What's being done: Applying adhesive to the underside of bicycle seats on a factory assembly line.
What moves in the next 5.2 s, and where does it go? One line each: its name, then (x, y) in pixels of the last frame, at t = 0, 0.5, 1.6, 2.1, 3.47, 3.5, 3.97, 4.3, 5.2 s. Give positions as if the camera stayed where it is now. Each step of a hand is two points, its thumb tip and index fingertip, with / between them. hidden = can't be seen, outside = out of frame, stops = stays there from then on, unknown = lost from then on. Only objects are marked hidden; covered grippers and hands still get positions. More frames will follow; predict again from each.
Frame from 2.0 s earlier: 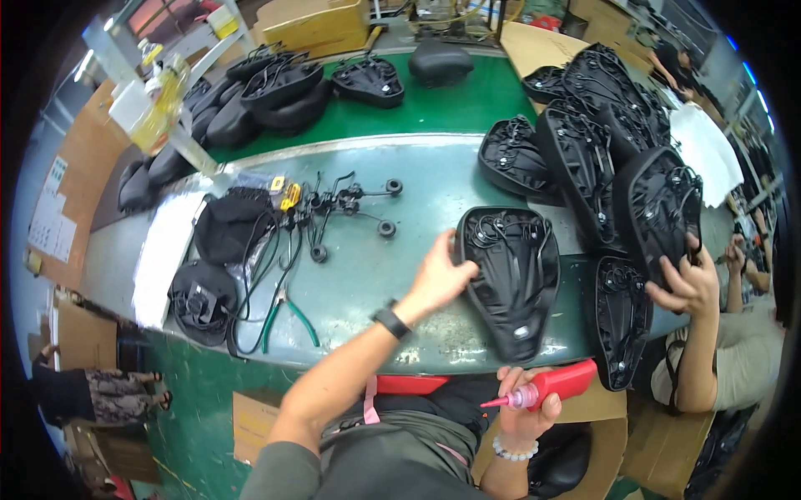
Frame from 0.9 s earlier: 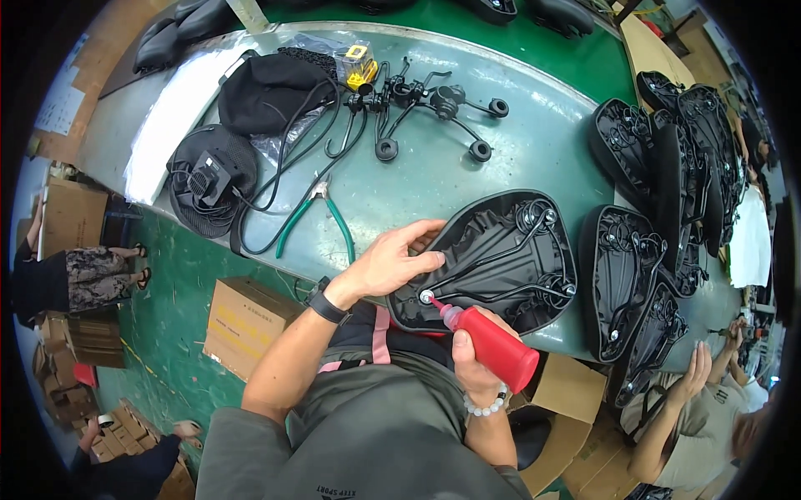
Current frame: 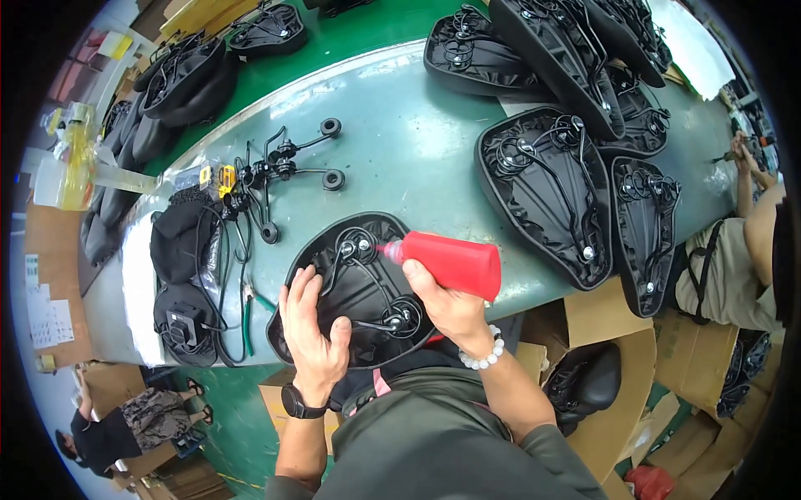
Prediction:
red adhesive squeeze bottle: (447, 264) (438, 267) (494, 286) hidden (588, 310) (591, 313) (625, 368) (529, 346) (462, 358)
black bicycle seat: (357, 290) (355, 292) (358, 286) (422, 220) outside stops
black bicycle seat: hidden hidden hidden hidden (630, 119) (629, 118) (440, 202) (410, 288) (399, 278)
left hand: (351, 316)/(317, 277) (347, 317)/(316, 277) (331, 325)/(296, 283) (313, 340)/(313, 326) (595, 110)/(538, 84) (606, 100)/(543, 77) (342, 142)/(367, 112) (402, 188)/(405, 175) (388, 301)/(386, 275)
right hand: (409, 266)/(409, 249) (399, 273)/(401, 253) (462, 295)/(459, 291) (513, 240)/(499, 233) (588, 324)/(558, 295) (592, 328)/(561, 297) (619, 392)/(582, 365) (496, 372)/(478, 326) (420, 368)/(428, 341)

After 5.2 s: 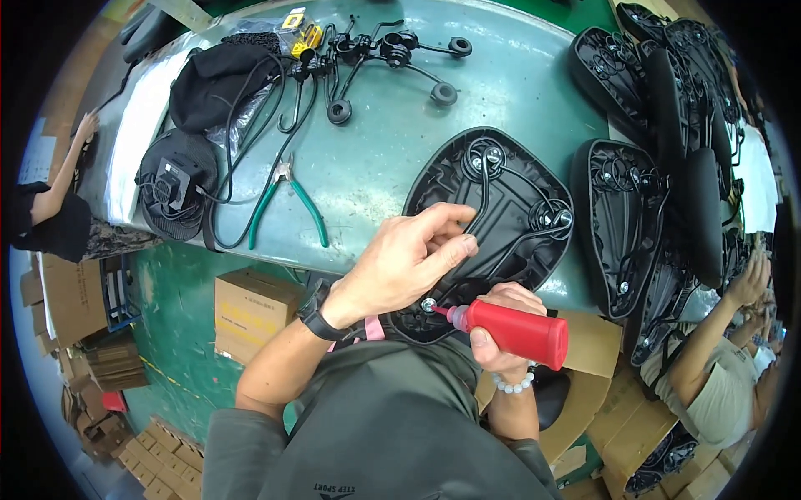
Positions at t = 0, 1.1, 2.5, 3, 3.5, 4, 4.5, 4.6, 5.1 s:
red adhesive squeeze bottle: (513, 332) (544, 238) (589, 289) (638, 275) (596, 307) (532, 260) (416, 151) (414, 152) (425, 158)
black bicycle seat: (486, 225) (407, 234) (403, 231) (479, 223) (494, 16) outside stops
left hand: (468, 243)/(467, 216) (425, 263)/(397, 201) (343, 247)/(327, 198) (369, 299)/(370, 254) (483, 2)/outside (388, 237)/(385, 227) (364, 213)/(340, 189) (372, 175)/(341, 140) (430, 155)/(423, 134)
right hand: (468, 328)/(479, 302) (513, 222)/(515, 207) (562, 287)/(560, 272) (640, 274)/(621, 257) (605, 307)/(575, 298) (553, 253)/(519, 258) (440, 141)/(418, 159) (441, 144)/(415, 162) (457, 157)/(426, 140)

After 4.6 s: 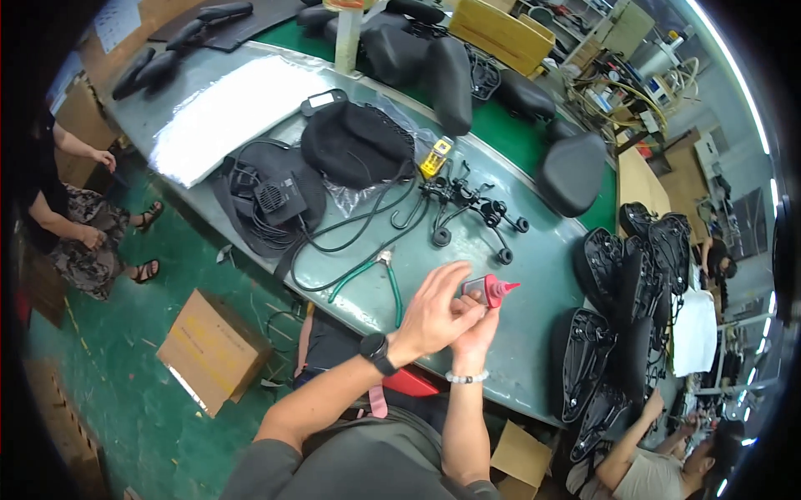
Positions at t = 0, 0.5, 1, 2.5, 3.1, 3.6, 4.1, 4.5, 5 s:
left hand: (473, 298)/(463, 268) (511, 301)/(508, 286) (435, 340)/(432, 326) outside outside outside outside (156, 489)/(160, 490) (73, 440)/(78, 440)
right hand: (499, 291)/(484, 297) (501, 302)/(485, 283) (519, 369)/(509, 367) (325, 493)/(339, 493) (244, 479)/(258, 477) (153, 431)/(174, 431) (146, 395)/(157, 387) (89, 377)/(95, 375) (74, 371)/(78, 367)

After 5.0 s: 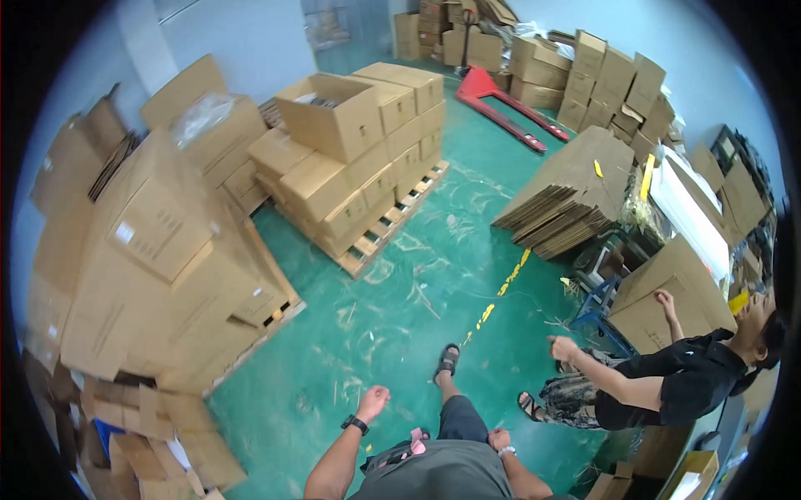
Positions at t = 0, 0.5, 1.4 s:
left hand: (387, 390)/(387, 393) (376, 348)/(374, 345) (434, 140)/(433, 146)
right hand: (488, 430)/(492, 435) (492, 283)/(495, 289) (508, 178)/(512, 186)

